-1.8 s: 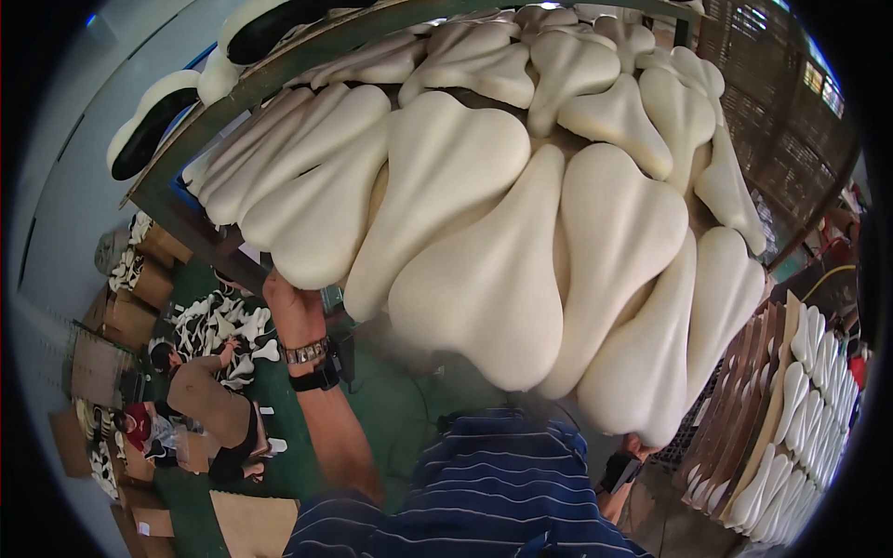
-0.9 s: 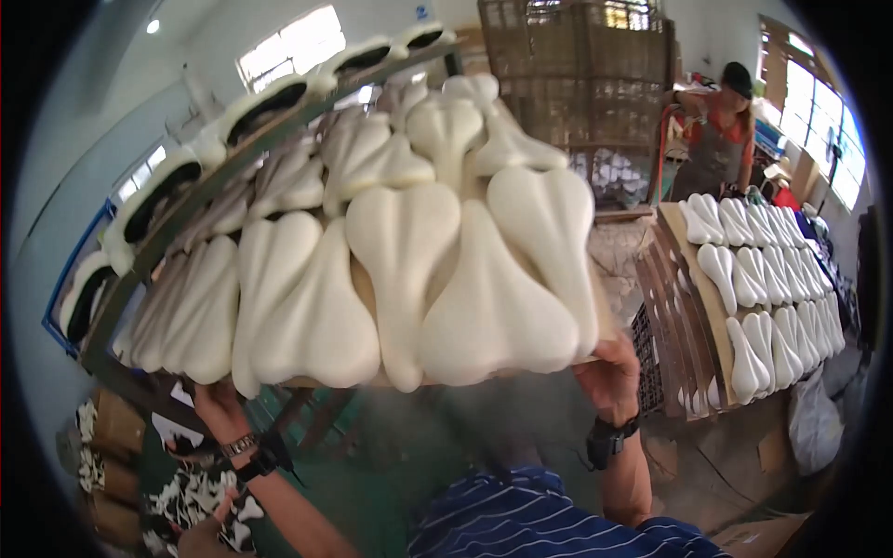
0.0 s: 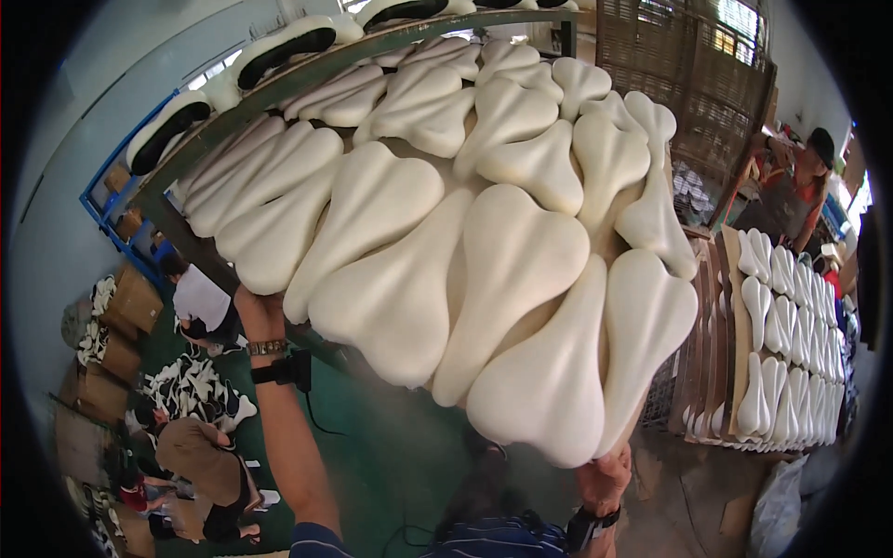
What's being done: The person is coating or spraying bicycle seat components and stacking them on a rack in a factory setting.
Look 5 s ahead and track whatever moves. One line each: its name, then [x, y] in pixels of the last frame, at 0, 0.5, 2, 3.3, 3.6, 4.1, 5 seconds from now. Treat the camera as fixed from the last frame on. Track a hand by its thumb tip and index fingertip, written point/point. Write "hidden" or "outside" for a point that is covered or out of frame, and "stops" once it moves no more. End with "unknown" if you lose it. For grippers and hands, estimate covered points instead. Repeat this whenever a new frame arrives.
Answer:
board of white foam bicycle seats: [446, 174] [408, 124] [488, 14] hidden hidden hidden hidden
left hand: [248, 273]/[260, 261] [244, 240]/[256, 230] [349, 140]/[368, 142] [606, 431]/[611, 421] [649, 544]/[658, 536] unknown
right hand: [602, 455]/[597, 419] [621, 345]/[619, 308] [590, 77]/[567, 70] [594, 531]/[596, 537] outside outside unknown

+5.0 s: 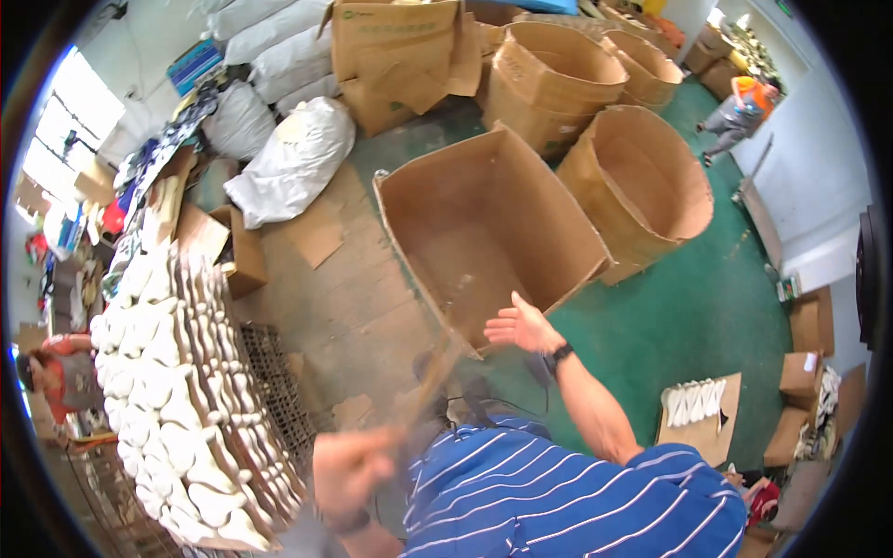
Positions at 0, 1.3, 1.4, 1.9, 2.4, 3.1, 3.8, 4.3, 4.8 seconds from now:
metal spray gun with green nozzle: hidden [89, 475] hidden [114, 534] [120, 478] [250, 508] hidden outside outside
pair of yellow hoses: [426, 391] [297, 503] [274, 511] [262, 528] [213, 519] [223, 512] [234, 504] [309, 521] [292, 519]
left hand: [395, 465]/[393, 431] [344, 538]/[342, 536] [337, 536]/[336, 535] [348, 556]/[349, 555] outside [290, 489]/[276, 475] [320, 499]/[317, 486] [373, 541]/[382, 544] [352, 532]/[359, 538]
right hand: [514, 291]/[499, 314] [173, 536]/[161, 486] outside/[145, 537] [145, 542]/[155, 535] [170, 510]/[170, 504] [264, 511]/[246, 507] unknown

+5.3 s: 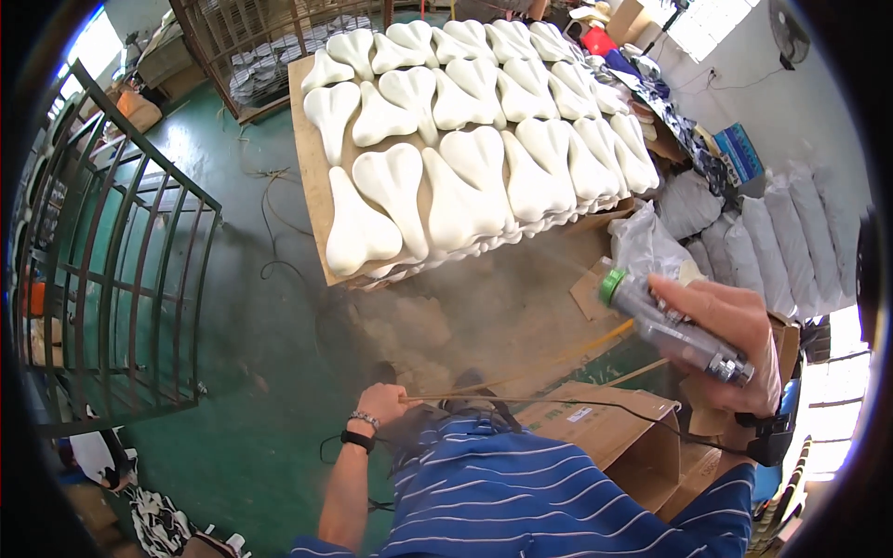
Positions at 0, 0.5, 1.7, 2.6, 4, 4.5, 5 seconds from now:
metal spray gun with green nozzle: [673, 325] [670, 292] [733, 226] [731, 204] [768, 206] [758, 203] [763, 191]
pair of yellow hoses: [516, 379] [539, 346] [627, 306] [672, 280] [711, 261] [717, 270] [722, 250]
left hand: [420, 402]/[400, 405] [471, 399]/[452, 406] [543, 350]/[523, 357] [609, 325]/[587, 335] [655, 302]/[636, 307] [664, 316]/[646, 323] [671, 289]/[655, 293]
right hand: [672, 352]/[664, 271] [677, 326]/[649, 250] [741, 254]/[719, 205] [738, 220]/[718, 187] [771, 218]/[762, 189] [766, 220]/[754, 189] [769, 200]/[757, 169]

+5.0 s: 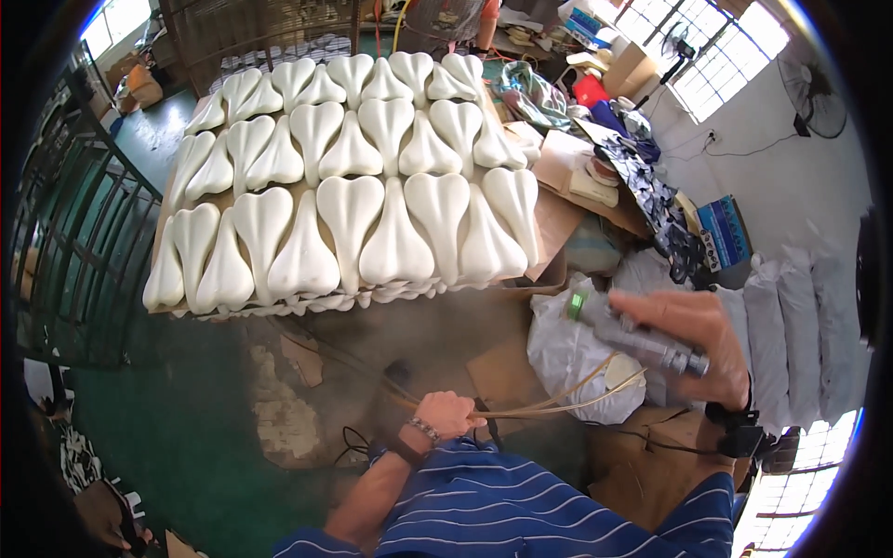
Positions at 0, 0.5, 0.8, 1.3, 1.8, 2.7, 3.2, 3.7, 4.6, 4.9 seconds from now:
metal spray gun with green nozzle: [635, 335] [632, 335] [672, 324] [673, 328] [700, 299] [712, 340] [715, 310] [697, 452] outside outside
pair of yellow hoses: [547, 406] [540, 378] [563, 384] [582, 381] [595, 378] [605, 391] [590, 380] [570, 429] [445, 473] [401, 501]
left hand: [486, 421]/[463, 417] [494, 404]/[470, 401] [509, 409]/[486, 406] [519, 408]/[496, 406] [520, 407]/[499, 404] [520, 415]/[499, 412] [507, 417]/[487, 412] [470, 428]/[452, 419] [412, 418]/[433, 389] [339, 410]/[356, 386]
right hand: [654, 353]/[626, 282] [643, 363]/[615, 297] [674, 366]/[651, 306] [683, 349]/[662, 290] [709, 330]/[692, 269] [717, 359]/[707, 309] [717, 333]/[717, 280] [694, 481]/[702, 427] outside outside

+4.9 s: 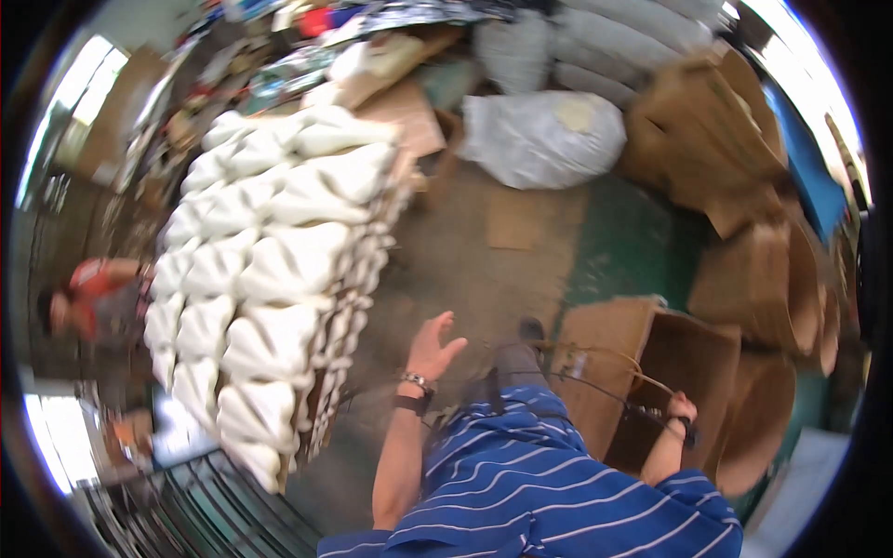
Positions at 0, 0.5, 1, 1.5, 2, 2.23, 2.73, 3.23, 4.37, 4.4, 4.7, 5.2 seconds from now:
board of white foam bicycle seats: [244, 265] [244, 265] [237, 270] [200, 305] [163, 408] [160, 432] [143, 480] [171, 546] outside outside outside outside
left hand: [462, 343]/[448, 316] [331, 359]/[327, 351] [343, 359]/[334, 354] [308, 379]/[300, 374] [238, 491]/[235, 485] [219, 514]/[219, 506] outside outside outside outside outside outside
right hand: [685, 394]/[681, 394] [616, 251]/[623, 244] [399, 125]/[409, 134] [374, 80]/[388, 87] [243, 148]/[252, 151] [310, 181]/[291, 167] [277, 261]/[278, 249] [224, 428]/[239, 421] outside/[251, 557] outside outside outside

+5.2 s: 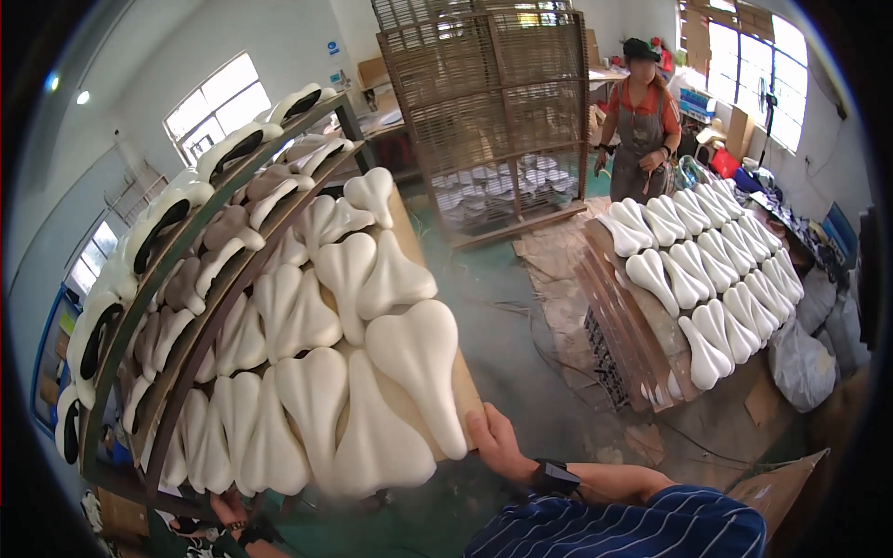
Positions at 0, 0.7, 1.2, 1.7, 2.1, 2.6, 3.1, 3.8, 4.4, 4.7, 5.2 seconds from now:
board of white foam bicycle seats: [300, 335] [286, 266] [303, 207] [330, 205] [330, 205] hidden hidden hidden hidden hidden hidden
left hand: [212, 482]/[216, 473] [228, 459]/[235, 461] [250, 380]/[277, 389] [254, 356]/[286, 368] [334, 351]/[355, 354] [505, 491]/[499, 500] [672, 462]/[663, 465] [787, 479]/[790, 462] [800, 499]/[795, 494] unknown
right hand: [473, 413]/[470, 421] [433, 268]/[436, 282] [389, 187]/[387, 190] [426, 301]/[428, 302] [602, 438]/[602, 439] [669, 532]/[666, 534] [721, 546]/[719, 551] [752, 556]/outside unknown

